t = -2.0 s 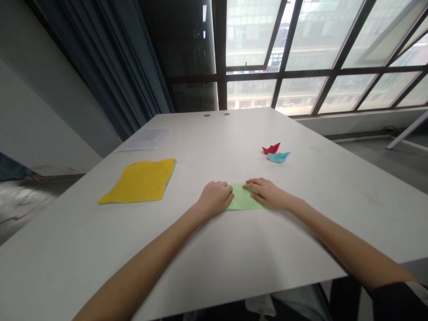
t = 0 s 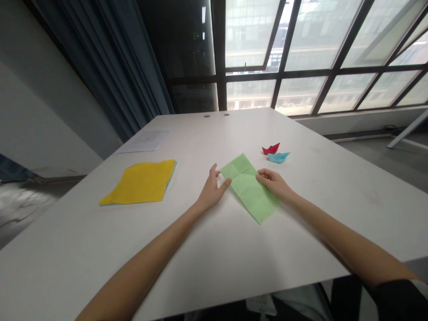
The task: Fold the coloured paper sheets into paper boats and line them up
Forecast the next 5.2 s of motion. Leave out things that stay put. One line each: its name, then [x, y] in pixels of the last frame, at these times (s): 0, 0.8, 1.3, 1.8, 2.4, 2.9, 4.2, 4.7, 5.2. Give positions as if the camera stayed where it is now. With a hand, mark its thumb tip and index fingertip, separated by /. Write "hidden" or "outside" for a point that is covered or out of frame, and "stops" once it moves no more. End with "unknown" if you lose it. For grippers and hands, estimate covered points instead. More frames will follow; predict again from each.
light green paper sheet: [249, 187] [247, 199] [249, 202] [243, 181] [240, 185] [238, 185] [238, 185] [239, 188] [238, 192]
left hand: [230, 179]/[217, 165] [239, 188]/[238, 190] [241, 190]/[241, 193] [215, 181]/[216, 183] [216, 184]/[213, 186] [214, 182]/[211, 184] [213, 184]/[211, 183] [206, 183]/[209, 183] [201, 181]/[209, 183]
right hand: [255, 177]/[255, 178] [250, 183]/[249, 178] [250, 184]/[248, 181] [265, 174]/[267, 175] [262, 179]/[266, 182] [260, 180]/[266, 184] [264, 183]/[262, 181] [268, 179]/[263, 179] [273, 180]/[263, 182]

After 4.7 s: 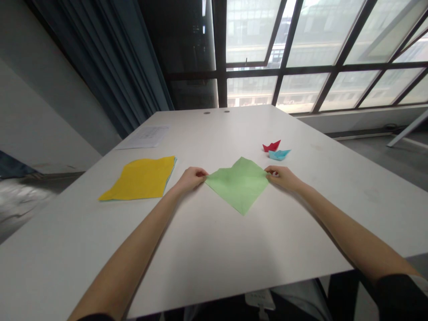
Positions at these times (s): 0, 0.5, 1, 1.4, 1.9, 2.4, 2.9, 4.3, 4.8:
left hand: [206, 179]/[209, 179] [201, 177]/[209, 179] [236, 193]/[234, 181] [239, 198]/[232, 181] [236, 200]/[224, 177] [235, 200]/[224, 176] [215, 168]/[215, 164] [213, 183]/[211, 173] [210, 183]/[212, 173]
right hand: [269, 176]/[264, 176] [274, 176]/[263, 178] [246, 192]/[241, 182] [246, 200]/[242, 180] [256, 200]/[250, 174] [254, 193]/[251, 192] [259, 174]/[256, 173] [263, 180]/[259, 173] [263, 179]/[265, 175]

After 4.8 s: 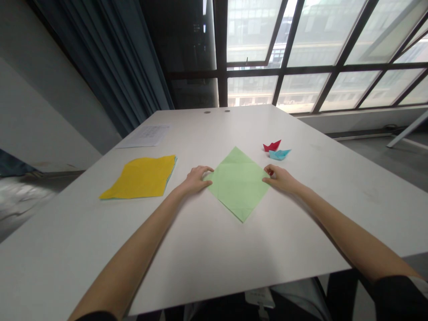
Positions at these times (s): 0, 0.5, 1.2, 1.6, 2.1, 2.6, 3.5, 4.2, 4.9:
light green paper sheet: [239, 183] [241, 186] [242, 191] [240, 191] [241, 191] [244, 193] [246, 194] [249, 210] [249, 205]
left hand: [211, 182]/[213, 172] [205, 178]/[211, 177] [230, 187]/[231, 183] [237, 195]/[231, 182] [238, 198]/[226, 177] [232, 184]/[218, 167] [225, 171]/[216, 166] [234, 179]/[232, 181] [236, 184]/[235, 183]
right hand: [264, 178]/[265, 174] [271, 176]/[267, 176] [251, 184]/[247, 181] [245, 200]/[240, 182] [249, 202]/[244, 179] [253, 183]/[252, 181] [250, 187]/[249, 180] [228, 168]/[226, 171] [234, 160]/[235, 164]

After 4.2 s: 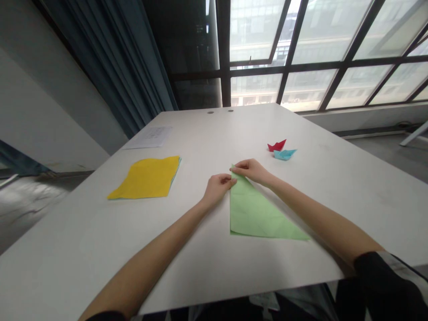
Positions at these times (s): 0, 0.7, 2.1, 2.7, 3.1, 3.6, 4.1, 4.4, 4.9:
light green paper sheet: [254, 212] [254, 207] [250, 187] [240, 175] [236, 174] [239, 183] [238, 183] [239, 183] [245, 167]
left hand: [238, 181]/[236, 182] [240, 185]/[240, 184] [233, 182]/[237, 180] [225, 173]/[228, 171] [224, 174]/[227, 172] [229, 179]/[231, 177] [222, 172]/[223, 172] [220, 171]/[221, 172] [222, 168]/[218, 170]
right hand: [232, 169]/[230, 172] [238, 161]/[239, 165] [245, 164]/[247, 169] [255, 180]/[252, 182] [261, 182]/[258, 168] [255, 200]/[250, 189] [257, 196]/[252, 192] [259, 185]/[256, 187] [267, 168]/[265, 173]

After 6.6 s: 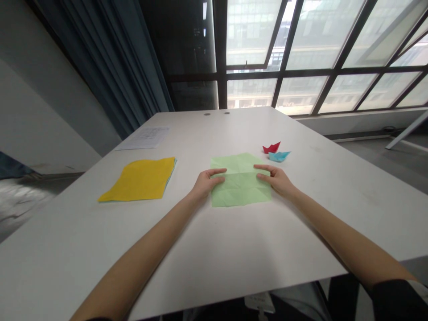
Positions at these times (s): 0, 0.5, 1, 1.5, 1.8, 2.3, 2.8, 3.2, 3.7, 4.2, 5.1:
light green paper sheet: [239, 179] [240, 183] [244, 189] [237, 189] [235, 196] [236, 184] [245, 193] [238, 191] [237, 191] [237, 188] [238, 186]
left hand: [227, 179]/[226, 170] [232, 177]/[230, 172] [237, 182]/[237, 181] [232, 179]/[225, 171] [236, 182]/[232, 180] [226, 181]/[223, 175] [235, 200]/[243, 191] [237, 197]/[234, 194] [239, 200]/[235, 181] [229, 190]/[227, 178] [226, 189]/[228, 181]
right hand: [258, 175]/[254, 167] [253, 176]/[249, 173] [255, 174]/[251, 174] [252, 179]/[242, 186] [247, 186]/[241, 181] [250, 180]/[252, 167] [253, 178]/[253, 171] [248, 187]/[245, 187] [243, 197]/[242, 191] [250, 187]/[246, 187] [256, 184]/[250, 183]

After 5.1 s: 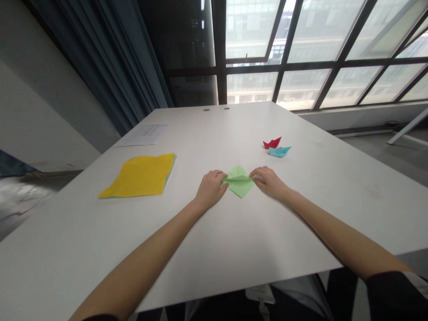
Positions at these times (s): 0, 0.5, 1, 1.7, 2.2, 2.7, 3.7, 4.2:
light green paper sheet: [239, 181] [236, 181] [237, 180] [238, 179] [238, 180] [238, 178] [239, 168] [247, 159]
left hand: [226, 184]/[228, 177] [229, 187]/[230, 184] [229, 184]/[228, 180] [223, 184]/[227, 183] [226, 187]/[232, 188] [224, 178]/[223, 179] [226, 175]/[221, 173] [223, 176]/[218, 167]
right hand: [257, 179]/[250, 179] [252, 182]/[248, 183] [244, 189]/[240, 184] [245, 188]/[241, 183] [245, 188]/[239, 186] [248, 195]/[242, 196] [247, 175]/[253, 165] [252, 173]/[255, 166]

